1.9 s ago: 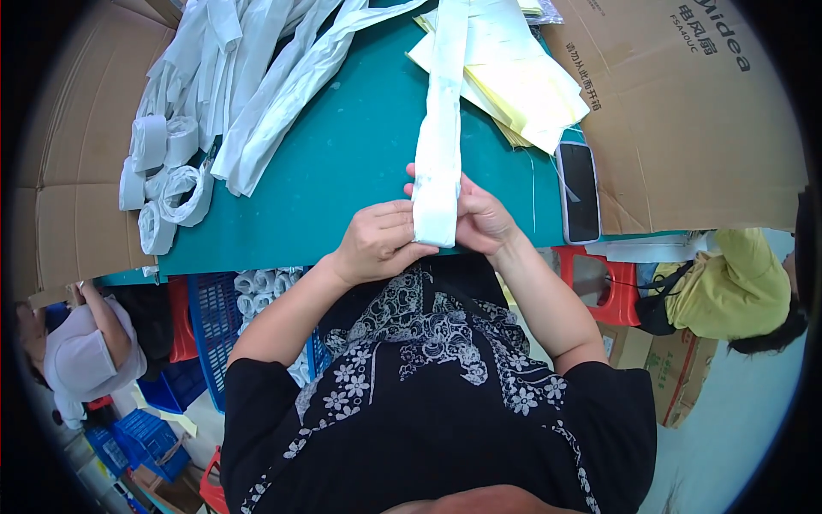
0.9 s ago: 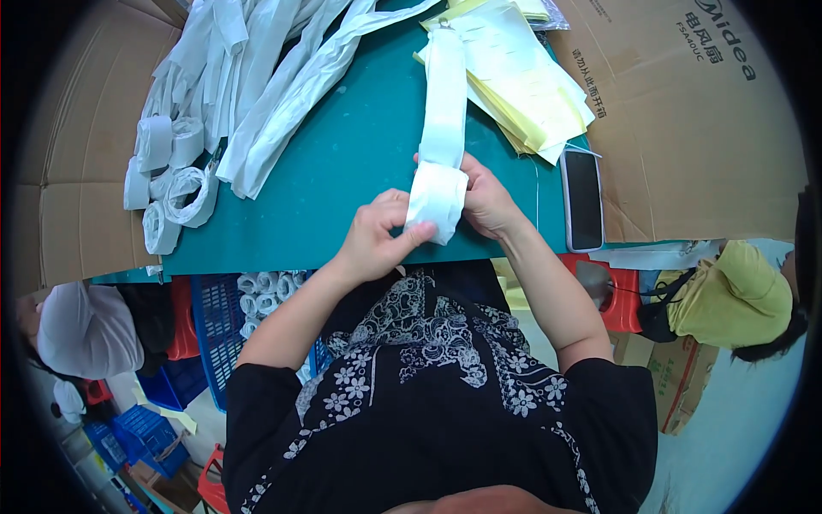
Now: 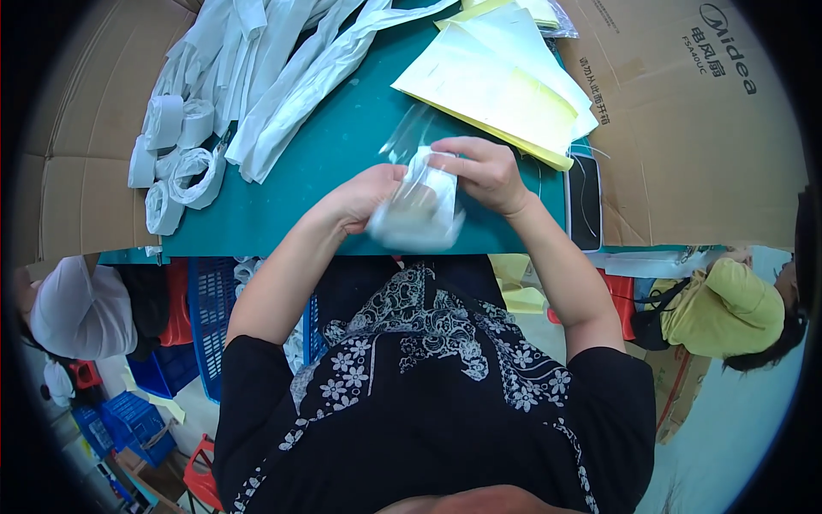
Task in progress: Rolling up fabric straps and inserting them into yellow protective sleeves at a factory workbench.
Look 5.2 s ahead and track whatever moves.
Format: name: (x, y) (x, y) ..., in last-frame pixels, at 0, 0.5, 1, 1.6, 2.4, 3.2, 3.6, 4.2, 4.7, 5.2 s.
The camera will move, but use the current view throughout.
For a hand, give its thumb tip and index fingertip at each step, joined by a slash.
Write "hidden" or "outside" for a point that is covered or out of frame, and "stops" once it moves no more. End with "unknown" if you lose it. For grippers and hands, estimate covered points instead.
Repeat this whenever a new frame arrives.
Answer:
white wrapped strap: (421, 203) (432, 176) (445, 175) (571, 67) (554, 98) (512, 87) (461, 67) (428, 122) (430, 110) (390, 139)
white sticker strip: hidden hidden hidden hidden hidden (310, 35) (416, 115) (400, 168) (383, 147) (409, 154)
left hand: (433, 195)/(437, 194) (434, 154)/(435, 145) (423, 139)/(443, 142) (500, 110)/(497, 89) (483, 89)/(481, 69) (309, 15)/(319, 14) (445, 103)/(433, 123) (427, 158)/(409, 178) (387, 153)/(357, 150) (392, 210)/(401, 159)
right hand: (450, 171)/(431, 159) (456, 150)/(447, 123) (454, 209)/(453, 181) (601, 72)/(579, 61) (567, 113)/(554, 102) (504, 105)/(516, 87) (481, 101)/(484, 72) (442, 153)/(451, 132) (411, 163)/(427, 142) (402, 217)/(418, 178)

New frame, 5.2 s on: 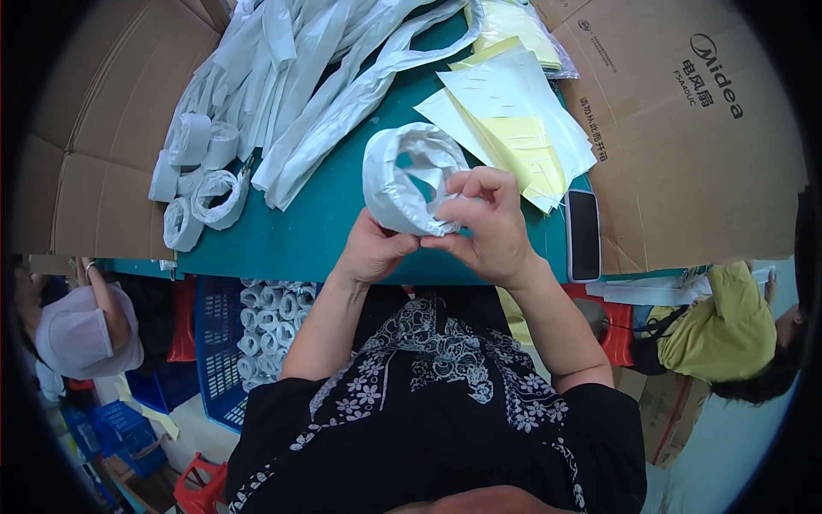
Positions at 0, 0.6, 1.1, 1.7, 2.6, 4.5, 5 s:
white wrapped strap: (414, 179) (413, 166) (421, 178) (420, 234) (365, 239) (160, 127) (160, 127)
white wrapped strap: (357, 98) (357, 98) (357, 98) (357, 98) (357, 98) (398, 161) (407, 162)
white sticker strip: (430, 193) (434, 188) (421, 190) (416, 219) hidden hidden hidden
left hand: (414, 243)/(421, 197) (393, 214)/(394, 170) (414, 216)/(418, 201) (404, 257)/(424, 239) (358, 243)/(356, 214) (417, 214)/(398, 203) (373, 228)/(388, 226)
right hand: (422, 249)/(439, 215) (422, 224)/(427, 198) (429, 215)/(433, 195) (422, 215)/(417, 232) (396, 247)/(380, 217) (397, 137)/(397, 137) (407, 125)/(405, 131)

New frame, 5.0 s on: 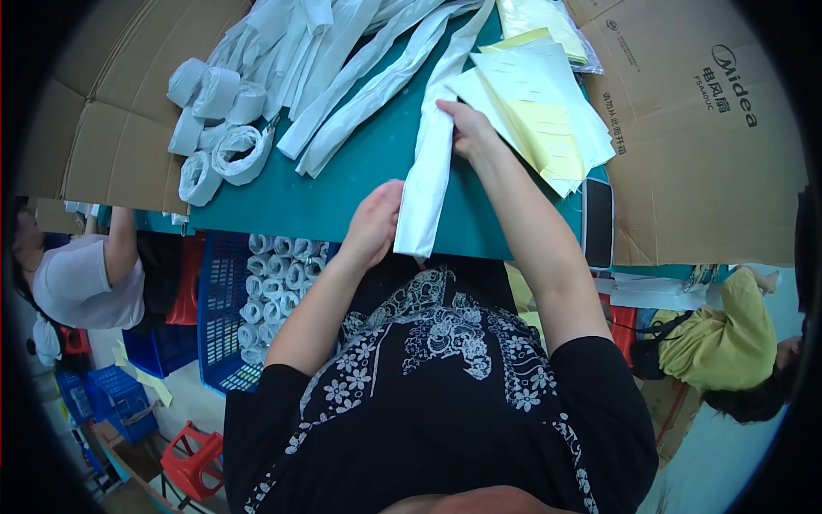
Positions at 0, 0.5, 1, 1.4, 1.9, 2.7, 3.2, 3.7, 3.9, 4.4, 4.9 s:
white wrapped strap: (434, 135) (433, 134) (433, 136) (435, 136) (438, 146) (435, 179) (439, 190) (447, 210) (447, 216) (441, 200) (442, 204)
left hand: (397, 191)/(412, 192) (387, 242)/(384, 234) (395, 242)/(402, 223) (390, 253)/(391, 241) (393, 259)/(410, 246) (430, 196)/(435, 205) (440, 190)/(446, 206) (431, 244)/(436, 225) (435, 248)/(442, 236) (430, 199)/(432, 199) (440, 239)/(442, 225)
right hand: (436, 100)/(433, 107) (442, 96)/(442, 99) (447, 100)/(449, 106) (457, 95)/(452, 100) (445, 108)/(439, 115) (453, 164)/(439, 163) (449, 219)/(449, 194) (450, 209)/(440, 211) (449, 212)/(437, 194) (446, 204)/(436, 202) (453, 189)/(441, 175)

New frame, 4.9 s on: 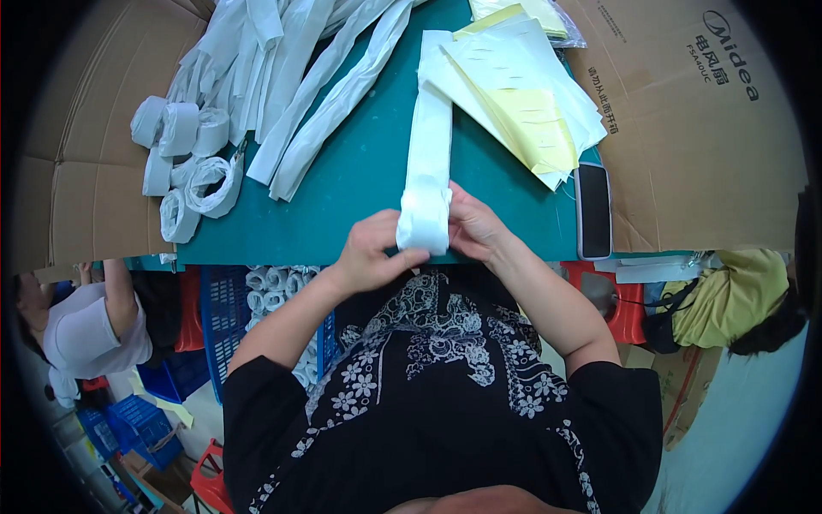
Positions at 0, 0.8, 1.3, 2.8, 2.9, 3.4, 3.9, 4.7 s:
white wrapped strap: (424, 212) (432, 213) (420, 231) (557, 109) (551, 109) (542, 109) (535, 98) (460, 144)
white sticker strip: hidden hidden hidden hidden (517, 87) (497, 79) (333, 47) (430, 162)
left hand: (424, 254)/(424, 238) (426, 251)/(420, 232) (405, 213)/(418, 216) (503, 98)/(497, 86) (510, 93)/(502, 85) (489, 72)/(490, 71) outside (459, 161)/(427, 170)
right hand: (432, 196)/(419, 181) (434, 199)/(421, 191) (436, 215)/(419, 200) (560, 112)/(550, 106) (553, 116)/(545, 108) (532, 121)/(544, 110) (528, 110)/(528, 100) (469, 160)/(464, 149)

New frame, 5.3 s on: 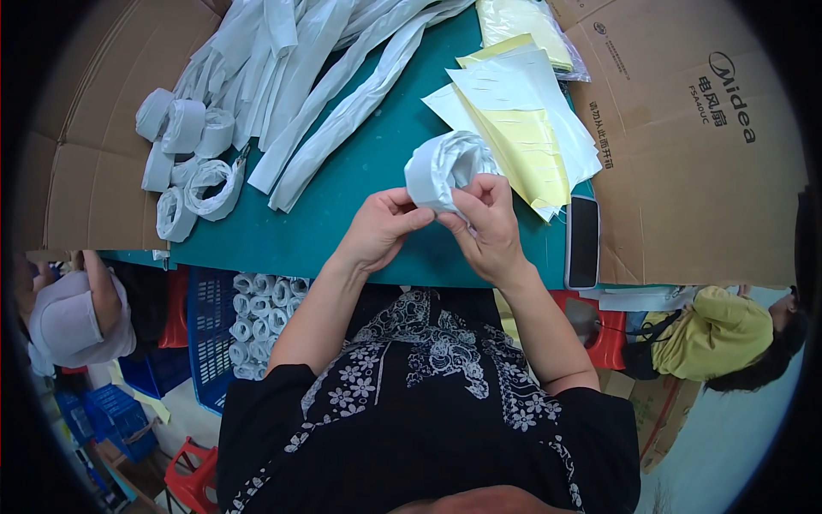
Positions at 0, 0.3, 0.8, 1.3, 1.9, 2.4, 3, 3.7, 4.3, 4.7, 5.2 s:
white wrapped strap: (448, 171) (431, 184) (450, 165) (438, 198) (428, 225) (397, 258) (145, 114) (127, 157) stops
white wrapped strap: (351, 112) (351, 112) (351, 112) (351, 112) (351, 112) (351, 112) (351, 112) (375, 94) (437, 151) (428, 176) (414, 185)
white sticker strip: (430, 209) (441, 191) (449, 186) (435, 195) (418, 207) hidden hidden hidden hidden hidden hidden
left hand: (431, 213)/(436, 191) (416, 242)/(442, 179) (409, 207)/(389, 158) (418, 225)/(436, 211) (405, 252)/(424, 224) (384, 241)/(386, 226) (137, 114)/(129, 115) (332, 152)/(322, 148) (395, 212)/(408, 195) (424, 261)/(429, 249) (399, 284)/(417, 275)
right hand: (444, 220)/(451, 190) (433, 236)/(460, 199) (438, 218)/(444, 190) (445, 204)/(439, 190) (431, 202)/(419, 211) (405, 213)/(390, 232) (404, 180)/(394, 184) (370, 94)/(373, 116) (437, 122)/(428, 130) (433, 156)/(426, 153) (424, 162)/(416, 160)

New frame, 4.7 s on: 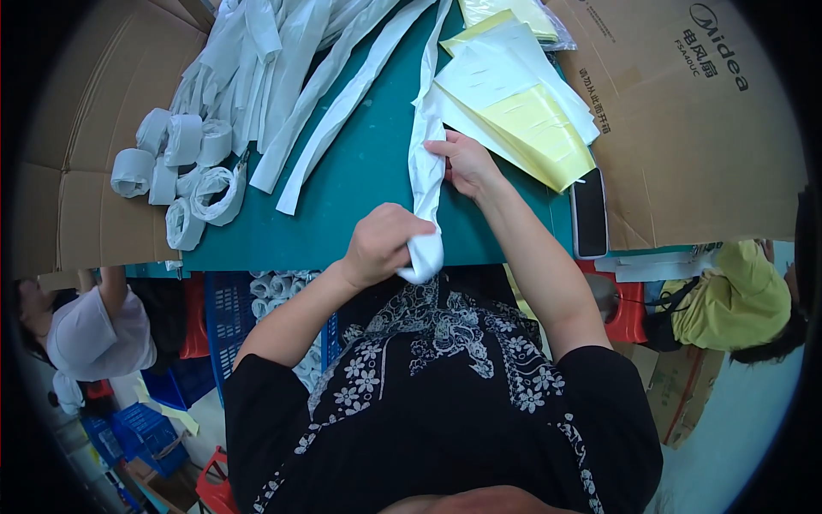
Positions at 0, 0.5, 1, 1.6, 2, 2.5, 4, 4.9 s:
white wrapped strap: (426, 161) (414, 174) (400, 144) (399, 143) (399, 148) stops
left hand: (425, 241)/(429, 228) (403, 267)/(419, 256) (380, 256)/(376, 238) (384, 266)/(384, 258) (378, 263)/(379, 255) (374, 266)/(374, 255) (384, 260)/(384, 250) (378, 265)/(374, 266)
right hand: (427, 139)/(421, 137) (418, 146)/(412, 145) (414, 94)/(412, 97) (405, 104)/(418, 93) (399, 260)/(402, 245) (404, 263)/(405, 257) (405, 246)/(406, 244) (409, 198)/(411, 185)

